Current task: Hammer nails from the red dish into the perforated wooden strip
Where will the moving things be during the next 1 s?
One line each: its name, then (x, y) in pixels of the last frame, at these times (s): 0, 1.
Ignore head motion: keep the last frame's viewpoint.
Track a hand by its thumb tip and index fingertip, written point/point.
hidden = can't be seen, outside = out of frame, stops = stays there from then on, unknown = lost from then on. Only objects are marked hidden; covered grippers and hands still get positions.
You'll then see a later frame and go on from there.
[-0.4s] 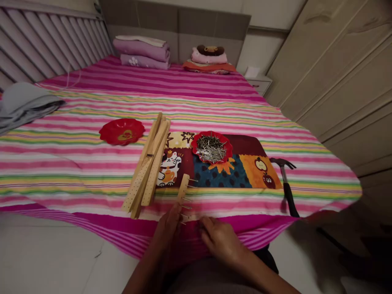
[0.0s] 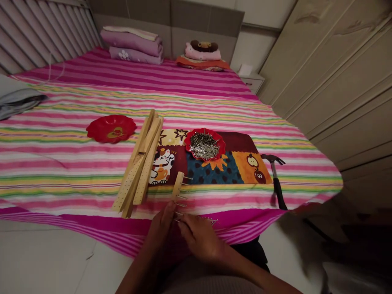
right hand: (180, 224)/(176, 226) (185, 225)/(188, 230)

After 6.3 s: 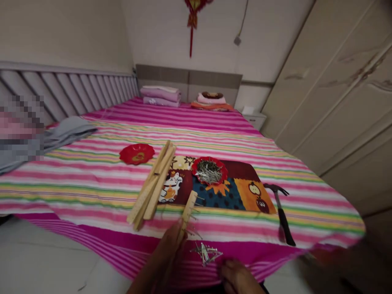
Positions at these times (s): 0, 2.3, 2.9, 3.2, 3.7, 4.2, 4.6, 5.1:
perforated wooden strip: (182, 229) (179, 227) (180, 235) (177, 231) (175, 236) (174, 235) (175, 237) (176, 238)
left hand: (180, 217)/(186, 239) (185, 211)/(184, 229) (187, 218)/(190, 233) (182, 212)/(183, 231) (184, 217)/(189, 228) (182, 215)/(185, 232) (185, 216)/(186, 233) (186, 220)/(190, 232)
right hand: (222, 282)/(220, 288) (183, 242)/(185, 253) (187, 248)/(193, 260) (197, 249)/(203, 258) (187, 237)/(183, 230) (194, 234)/(195, 248) (192, 231)/(192, 234) (195, 229)/(194, 239)

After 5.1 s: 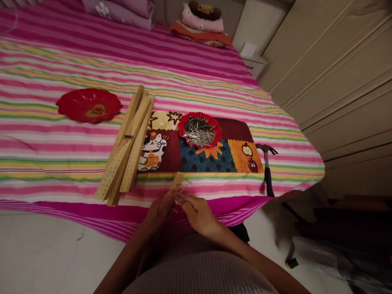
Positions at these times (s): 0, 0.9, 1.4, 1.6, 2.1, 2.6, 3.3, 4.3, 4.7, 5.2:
perforated wooden strip: (162, 212) (162, 212) (163, 216) (158, 213) (162, 213) (158, 212) (147, 236) (152, 234) (151, 237) (150, 240)
left hand: (172, 192)/(178, 202) (172, 191)/(176, 202) (174, 192)/(177, 206) (163, 187)/(168, 204) (172, 192)/(174, 208) (167, 189)/(169, 206) (166, 197)/(173, 200) (172, 189)/(175, 201) (170, 188)/(169, 202) (171, 190)/(171, 203)
right hand: (184, 201)/(183, 212) (174, 206)/(173, 212) (181, 211)/(185, 224) (189, 212)/(198, 224) (174, 213)/(175, 219) (180, 220)/(188, 233) (176, 212)/(178, 225) (180, 199)/(181, 208) (187, 210)/(193, 222) (174, 211)/(171, 213)

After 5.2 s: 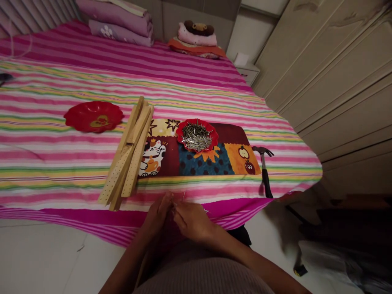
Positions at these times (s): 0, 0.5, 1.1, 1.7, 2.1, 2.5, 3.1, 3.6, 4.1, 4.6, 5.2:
perforated wooden strip: (151, 242) (151, 243) (155, 242) (150, 246) (150, 248) hidden hidden hidden hidden hidden (143, 236)
left hand: (171, 193)/(171, 206) (169, 192)/(171, 206) (173, 196)/(176, 208) (170, 193)/(172, 206) (173, 196)/(175, 209) (175, 196)/(174, 211) (173, 195)/(173, 209) (175, 198)/(175, 210) (175, 196)/(173, 211) (175, 198)/(173, 213) (156, 182)/(159, 199)
right hand: (173, 214)/(171, 215) (179, 220)/(188, 231) (176, 205)/(180, 217) (186, 211)/(195, 222) (175, 216)/(175, 223) (173, 220)/(177, 226) (180, 224)/(184, 234) (171, 232)/(175, 229) (170, 229)/(172, 230) (173, 229)/(176, 240) (191, 224)/(196, 228)

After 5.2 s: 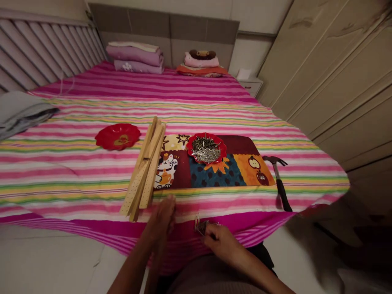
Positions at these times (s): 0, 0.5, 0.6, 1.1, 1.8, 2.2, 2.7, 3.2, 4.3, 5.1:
perforated wooden strip: (160, 247) (160, 170) (161, 177) (160, 163) (156, 177) stops
handful of metal nails: (203, 226) (203, 226) (203, 226) (203, 226) (206, 230) (202, 230) (205, 234) (207, 236) (210, 235) (219, 212)
left hand: (171, 193)/(174, 210) (154, 109)/(148, 110) (165, 140)/(155, 133) (170, 175)/(168, 169) (201, 250)/(208, 252) (201, 251)/(206, 253) (199, 248)/(204, 251) (199, 249)/(204, 251) (200, 246)/(201, 253) (199, 246)/(201, 252)
right hand: (205, 237)/(211, 241) (209, 239)/(211, 243) (210, 237)/(212, 241) (224, 229)/(221, 225) (218, 240)/(209, 218) (209, 243)/(195, 220) (208, 241)/(206, 228) (210, 242)/(208, 230) (212, 238)/(211, 237) (214, 209)/(213, 208)

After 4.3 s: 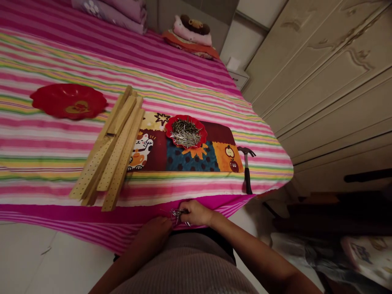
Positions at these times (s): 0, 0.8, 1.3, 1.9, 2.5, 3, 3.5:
handful of metal nails: (181, 216) (191, 195) (183, 135) (186, 138) stops
small bunch of a few nails: hidden (176, 214) (176, 214) (176, 214) (167, 212) (168, 219) (177, 218)
right hand: (182, 219)/(181, 218) (187, 192)/(186, 191) (185, 131)/(184, 130) (182, 209)/(181, 206) (165, 219)/(168, 213) (167, 224)/(166, 225) (178, 220)/(179, 223)

